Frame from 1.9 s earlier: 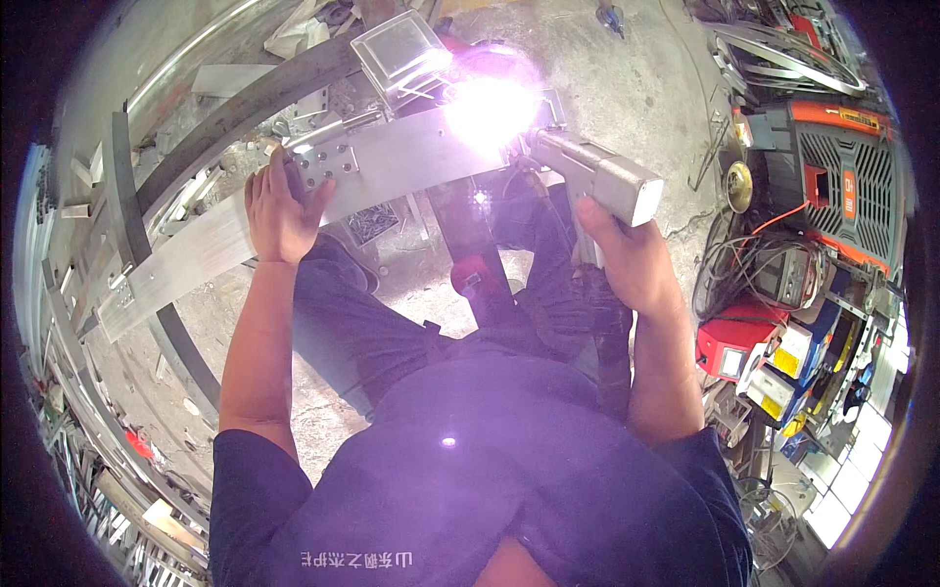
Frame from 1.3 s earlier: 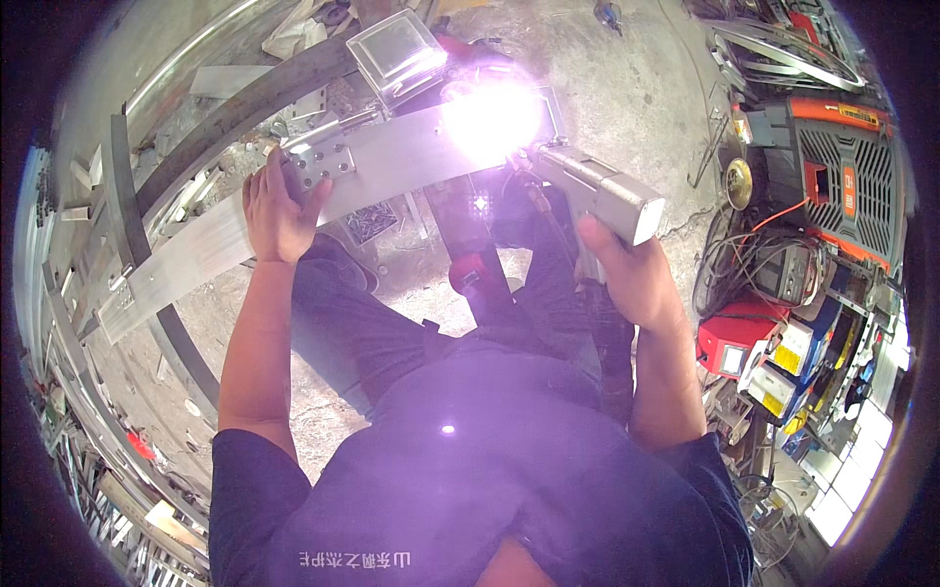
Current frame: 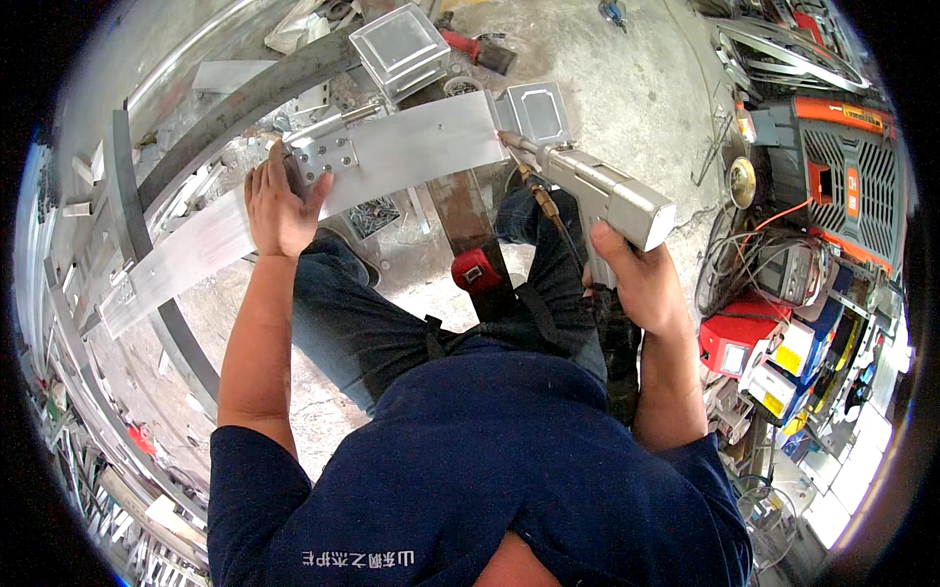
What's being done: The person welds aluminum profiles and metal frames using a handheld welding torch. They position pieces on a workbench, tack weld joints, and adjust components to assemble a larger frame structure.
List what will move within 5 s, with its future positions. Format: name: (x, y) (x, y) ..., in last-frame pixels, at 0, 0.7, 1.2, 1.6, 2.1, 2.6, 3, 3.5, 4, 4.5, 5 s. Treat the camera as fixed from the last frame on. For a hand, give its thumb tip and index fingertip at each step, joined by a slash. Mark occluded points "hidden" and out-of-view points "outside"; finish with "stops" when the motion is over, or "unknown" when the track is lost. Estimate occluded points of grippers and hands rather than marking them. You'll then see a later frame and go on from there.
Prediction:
silver handheld laser welding torch: (611, 197) (617, 211) (615, 222) (657, 259) (341, 372) (343, 373) (343, 373) (343, 373) (343, 373) (343, 373) (372, 369)
long square aluminum post with decorative cap: (331, 179) (331, 179) (331, 179) (331, 179) (292, 185) (315, 175) (314, 210) (326, 211) (347, 203) (437, 166) (455, 213)
left hand: (328, 175)/(276, 141) (328, 176)/(277, 142) (327, 175)/(277, 140) (325, 175)/(277, 139) (294, 173)/(251, 148) (308, 185)/(301, 172) (303, 258)/(277, 181) (315, 243)/(295, 223) (382, 236)/(344, 154) (523, 137)/(559, 95) (554, 150)/(529, 109)
right hand: (594, 227)/(591, 205) (594, 240)/(591, 223) (593, 255)/(593, 235) (636, 292)/(619, 264) (338, 384)/(349, 361) (555, 94)/(551, 111) (587, 101)/(537, 118) (547, 71)/(527, 80) (523, 93)/(517, 94) (544, 164)/(544, 174) (404, 378)/(409, 350)

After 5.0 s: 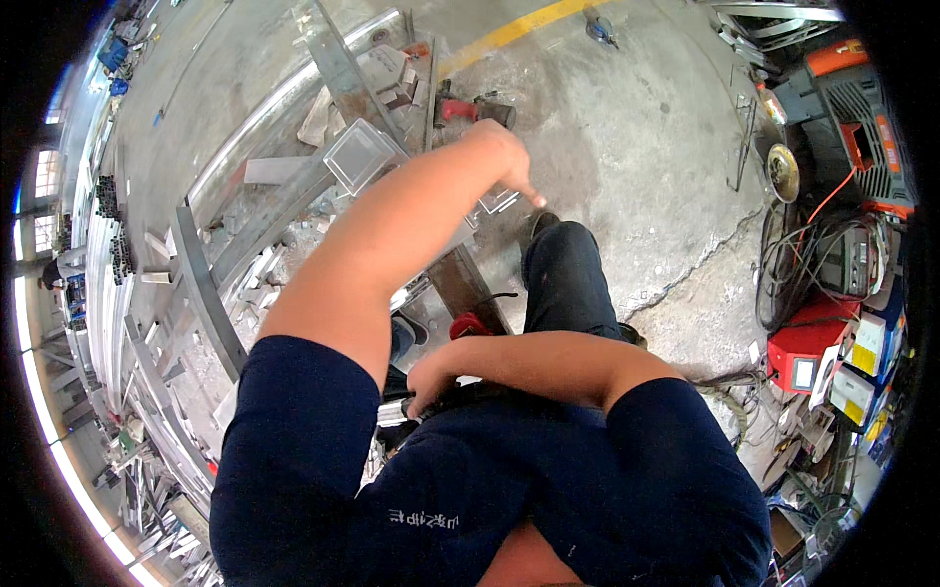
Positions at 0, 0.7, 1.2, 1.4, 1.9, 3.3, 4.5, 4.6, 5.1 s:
silver handheld laser welding torch: (388, 414) (425, 358) (501, 438) (514, 487) (587, 340) (460, 332) (418, 334) (420, 339) (422, 350)
long square aluminum post with decorative cap: (399, 298) (334, 301) (334, 301) (334, 301) (334, 301) (397, 290) (363, 278) stops
left hand: (525, 209)/(502, 173) (520, 108)/(486, 97) (314, 121)/(279, 120) (240, 200)/(214, 213) (419, 135)/(403, 136) (533, 201)/(519, 194) (517, 207)/(499, 184) (504, 203)/(504, 187) (507, 210)/(502, 191)
right hand: (414, 422)/(428, 399) (500, 398)/(474, 366) (582, 459)/(524, 398) (611, 488)/(542, 420) (595, 413)/(578, 366) (500, 397)/(502, 345) (441, 380)/(467, 345) (443, 383)/(467, 349) (454, 403)/(468, 358)

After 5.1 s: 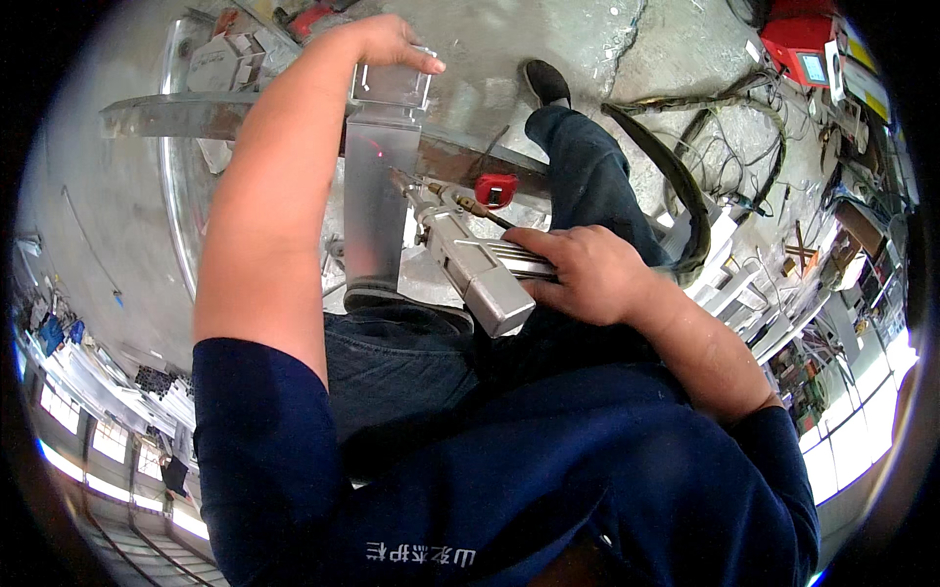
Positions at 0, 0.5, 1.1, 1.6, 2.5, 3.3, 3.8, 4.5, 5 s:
silver handheld laser welding torch: (476, 271) (430, 290) (334, 272) (305, 254) (299, 248) (299, 248) (299, 248) (299, 248) hidden
long square aluminum post with decorative cap: (373, 242) (382, 173) (344, 297) (348, 290) (362, 257) (350, 252) (349, 255) (346, 261) (346, 249)
left hand: (439, 73)/(417, 55) (441, 78)/(410, 59) (458, 56)/(449, 47) (453, 56)/(441, 46) (401, 140)/(365, 119) (399, 141)/(367, 117) (398, 141)/(370, 117) (394, 138)/(363, 113) (348, 30)/(388, 45)
right hand: (533, 290)/(516, 239) (475, 293)/(451, 241) (374, 256)/(357, 246) (367, 232)/(348, 206) (354, 93)/(392, 62) (369, 79)/(380, 54) (369, 80)/(382, 59) (359, 80)/(376, 57) (361, 79)/(379, 55)

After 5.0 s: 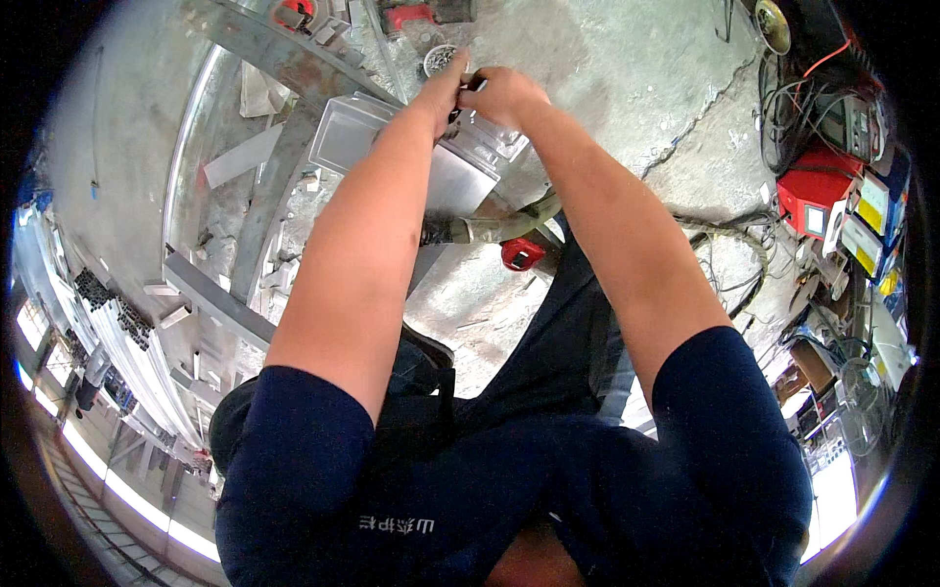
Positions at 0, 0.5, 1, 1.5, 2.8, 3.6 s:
silver handheld laser welding torch: hidden hidden hidden (387, 231) (573, 354) (571, 269)
long square aluminum post with decorative cap: (420, 263) (420, 266) (409, 268) (393, 271) (401, 254) (403, 271)
left hand: (462, 49)/(483, 81) (502, 60)/(503, 70) (496, 74)/(504, 85) (509, 81)/(507, 84) stops
right hand: (457, 102)/(476, 87) (463, 79)/(502, 51) (471, 74)/(516, 41) (423, 222)/(431, 212) (596, 365)/(583, 303) (573, 298)/(585, 281)

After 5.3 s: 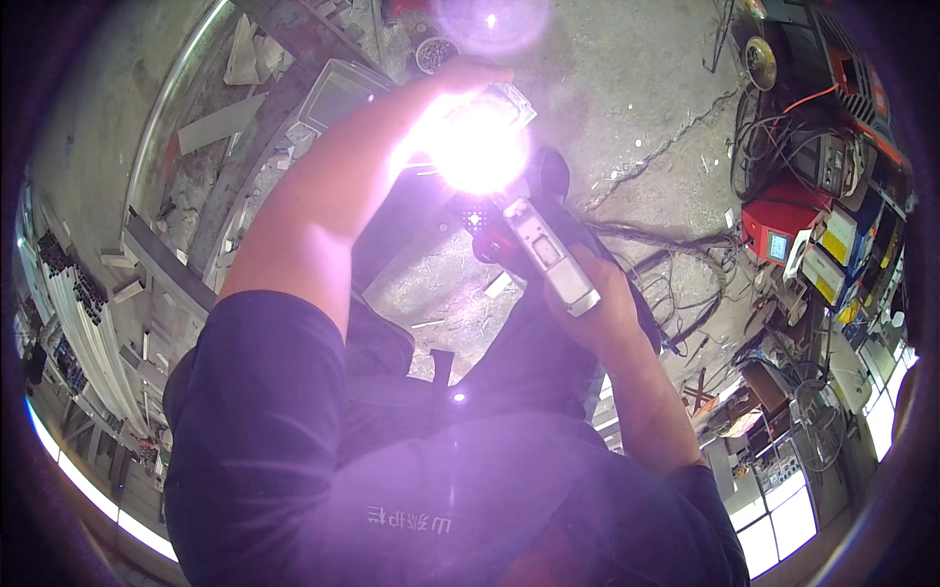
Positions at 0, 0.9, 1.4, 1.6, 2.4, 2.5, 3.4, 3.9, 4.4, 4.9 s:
silver handheld laser welding torch: (549, 254) (663, 257) (687, 221) (714, 106) (550, 137) (542, 132) (530, 132) (528, 133) (537, 138) (546, 146)
long square aluminum post with decorative cap: (374, 249) (374, 261) (351, 264) (351, 250) (346, 250) (347, 249) stops
left hand: (514, 75)/(505, 74) (447, 113)/(411, 83) (382, 278)/(319, 246) (387, 261)/(320, 225) (378, 252)/(321, 220) stops
right hand: (550, 295)/(565, 266) (646, 306)/(655, 255) (674, 269)/(675, 235) (751, 202)/(646, 164) (585, 162)/(549, 177) (577, 156)/(542, 174) (564, 155)/(536, 172) (562, 156)/(536, 175) (567, 162)/(543, 179) (577, 174)/(553, 190)

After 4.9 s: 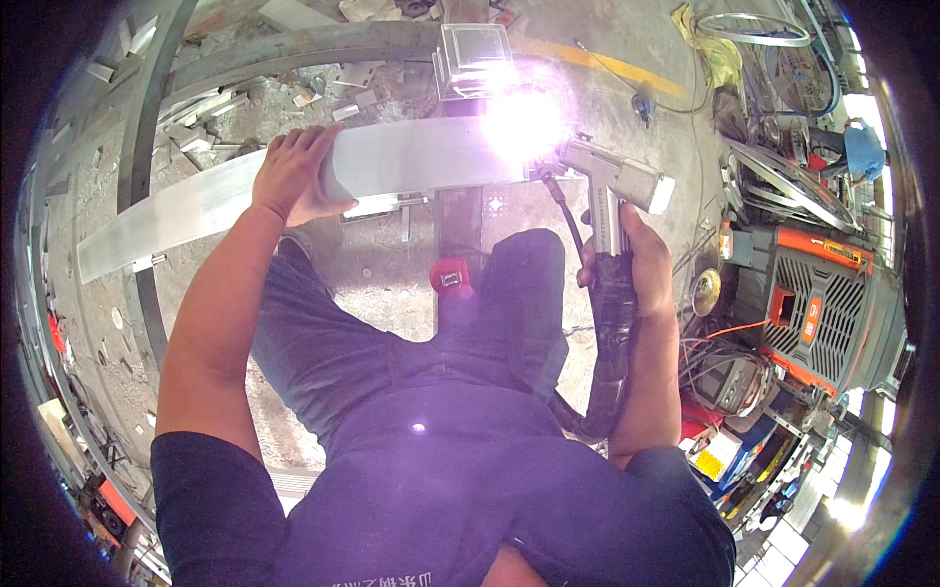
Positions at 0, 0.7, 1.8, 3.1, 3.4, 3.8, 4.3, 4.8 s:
silver handheld laser welding torch: (617, 173) (617, 189) (618, 218) (671, 258) (680, 274) (691, 281) (686, 280) (690, 289)
long square aluminum post with decorative cap: (327, 167) (327, 167) (327, 167) (332, 162) (337, 165) (338, 160) (330, 160) (353, 185)
left hand: (340, 202)/(336, 123) (341, 201)/(335, 122) (340, 201)/(335, 121) (334, 204)/(331, 118) (318, 209)/(338, 122) (321, 181)/(332, 119) (318, 215)/(316, 129) (311, 215)/(343, 138)
right hand: (628, 206)/(589, 220) (628, 224)/(590, 237) (627, 252)/(591, 275) (686, 293)/(634, 286) (688, 306)/(640, 296) (695, 315)/(648, 302) (689, 314)/(644, 302) (690, 324)/(648, 309)

